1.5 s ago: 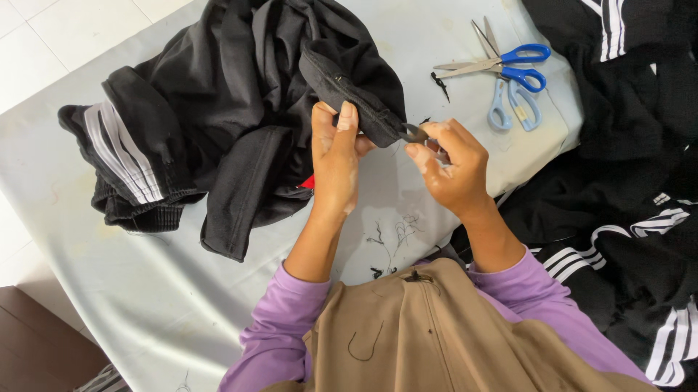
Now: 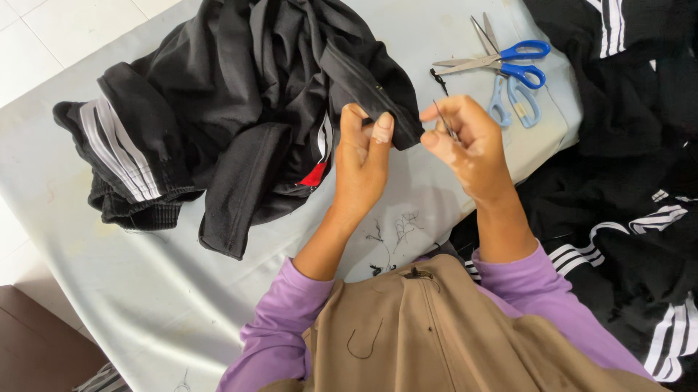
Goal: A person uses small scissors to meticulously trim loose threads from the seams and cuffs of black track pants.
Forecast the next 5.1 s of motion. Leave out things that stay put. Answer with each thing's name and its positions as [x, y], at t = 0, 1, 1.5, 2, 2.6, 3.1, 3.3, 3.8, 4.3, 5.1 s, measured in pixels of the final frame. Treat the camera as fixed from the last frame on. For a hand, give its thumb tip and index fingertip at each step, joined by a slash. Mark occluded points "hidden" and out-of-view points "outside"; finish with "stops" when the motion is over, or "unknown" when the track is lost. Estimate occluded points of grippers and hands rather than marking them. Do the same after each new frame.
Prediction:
black track pants with white stripes: [234, 109] [241, 107] [242, 111] [244, 112] [239, 113] [232, 118] [227, 119] [237, 113] [257, 108] [257, 104]
large scissors with dark blue handles: [499, 62] [499, 62] [502, 59] [521, 70] [483, 103] [444, 110] [403, 175] [503, 136] [481, 152] [433, 202]
left hand: [382, 120]/[380, 124] [361, 111]/[365, 105] [387, 126]/[347, 79] [366, 109]/[360, 94] [371, 110]/[368, 108] [398, 122]/[382, 115] [378, 113]/[371, 109] [445, 194]/[435, 154] [419, 158]/[429, 153] [453, 136]/[419, 151]
right hand: [427, 131]/[427, 114] [495, 76]/[499, 46] [523, 74]/[524, 61] [511, 97]/[527, 102] [426, 162]/[440, 134] [408, 149]/[429, 139] [402, 224]/[410, 207] [446, 177]/[467, 164] [424, 190]/[443, 177] [414, 215]/[423, 203]

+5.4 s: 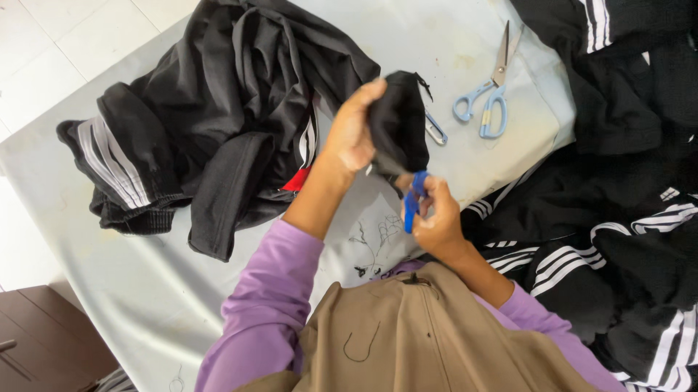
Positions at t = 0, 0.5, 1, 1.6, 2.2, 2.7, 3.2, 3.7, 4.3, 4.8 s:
black track pants with white stripes: [234, 118] [215, 123] [213, 128] [213, 127] [206, 135] [218, 123] [220, 128] [214, 132] [216, 127] [213, 126]
large scissors with dark blue handles: [406, 185] [412, 143] [406, 120] [359, 115] [420, 108] [414, 109] [413, 116] [429, 144] [430, 165] [421, 160]
left hand: [386, 87]/[399, 88] [286, 129]/[298, 111] [287, 135]/[284, 120] [285, 134]/[301, 119] [252, 125]/[271, 109] [324, 129]/[315, 105] [319, 130]/[301, 113] [353, 155]/[352, 155] [331, 124]/[337, 120] [328, 121]/[344, 129]
right hand: [404, 202]/[416, 186] [389, 178]/[403, 166] [379, 165]/[395, 155] [346, 158]/[366, 137] [387, 151]/[402, 140] [384, 148]/[399, 138] [407, 151]/[405, 148] [423, 192]/[404, 187] [424, 211]/[446, 193] [428, 189]/[451, 182]

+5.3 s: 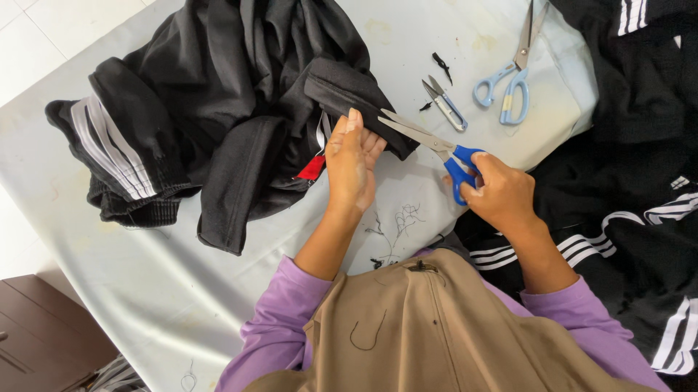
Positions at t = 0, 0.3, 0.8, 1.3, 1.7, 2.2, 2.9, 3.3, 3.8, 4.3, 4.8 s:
large scissors with dark blue handles: [443, 148] [437, 145] [445, 149] [439, 143] [446, 148] [441, 141] [440, 140] [442, 145] [440, 143] [440, 142] [446, 72]
left hand: [356, 113]/[367, 106] [361, 123]/[370, 115] [360, 125]/[364, 114] [372, 129]/[376, 116] [366, 125]/[369, 109] [377, 128]/[378, 111] [384, 132]/[381, 111] [380, 126]/[375, 103] [394, 131]/[388, 107] [390, 132]/[386, 109] [383, 133]/[381, 112]
right hand: [452, 175]/[477, 171] [441, 177]/[471, 172] [460, 176]/[482, 170] [448, 173]/[471, 169] [461, 177]/[478, 169] [455, 173]/[471, 163] [460, 173]/[469, 164] [460, 182]/[466, 166] [463, 181]/[468, 165] [462, 178]/[467, 177] [419, 117]/[432, 100]

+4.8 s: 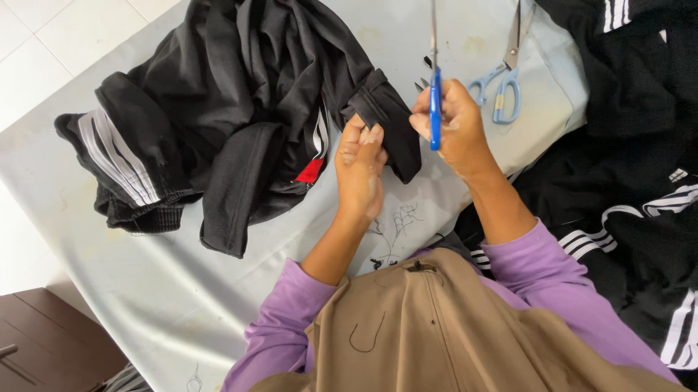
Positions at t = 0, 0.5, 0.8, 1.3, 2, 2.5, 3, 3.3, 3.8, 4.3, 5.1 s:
large scissors with dark blue handles: [435, 71] [460, 99] [440, 101] [426, 93] outside [363, 36] [466, 94] [453, 113] [483, 121] [448, 152] [463, 138]
left hand: [377, 133]/[374, 112] [361, 111]/[373, 111] [321, 139]/[338, 132] [319, 137]/[337, 128] [389, 142]/[362, 163] [402, 161]/[401, 167] [380, 105]/[398, 107] [384, 92]/[389, 85] [380, 103]/[403, 112] [354, 135]/[377, 120] [307, 97]/[318, 85]
right hand: [411, 116]/[423, 99] [430, 152]/[437, 140] [415, 152]/[424, 136] [414, 138]/[425, 124] [424, 49]/[438, 30] [337, 107]/[338, 85] [410, 152]/[444, 118] [417, 161]/[437, 142] [436, 167]/[453, 146] [411, 149]/[446, 122] [422, 151]/[452, 134]

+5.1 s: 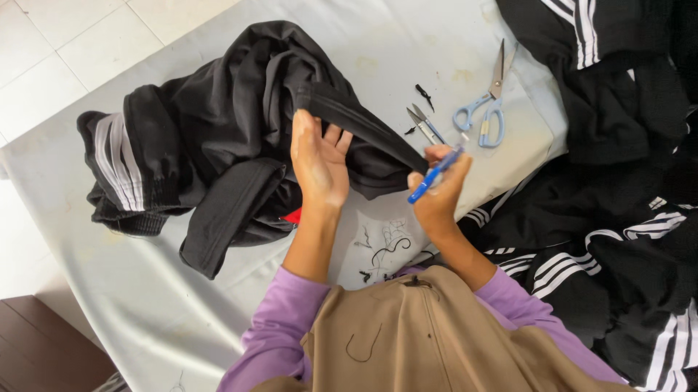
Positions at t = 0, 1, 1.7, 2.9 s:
black track pants with white stripes: [240, 139] [224, 150] [226, 149] [237, 136]
large scissors with dark blue handles: [448, 160] [407, 142] [415, 131] [451, 173]
left hand: [305, 117]/[316, 108] [317, 107]/[304, 113] [342, 117]/[352, 120] [339, 120]/[351, 113]
right hand: [410, 171]/[438, 156] [388, 184]/[395, 174] [391, 174]/[404, 158] [480, 196]/[474, 192]

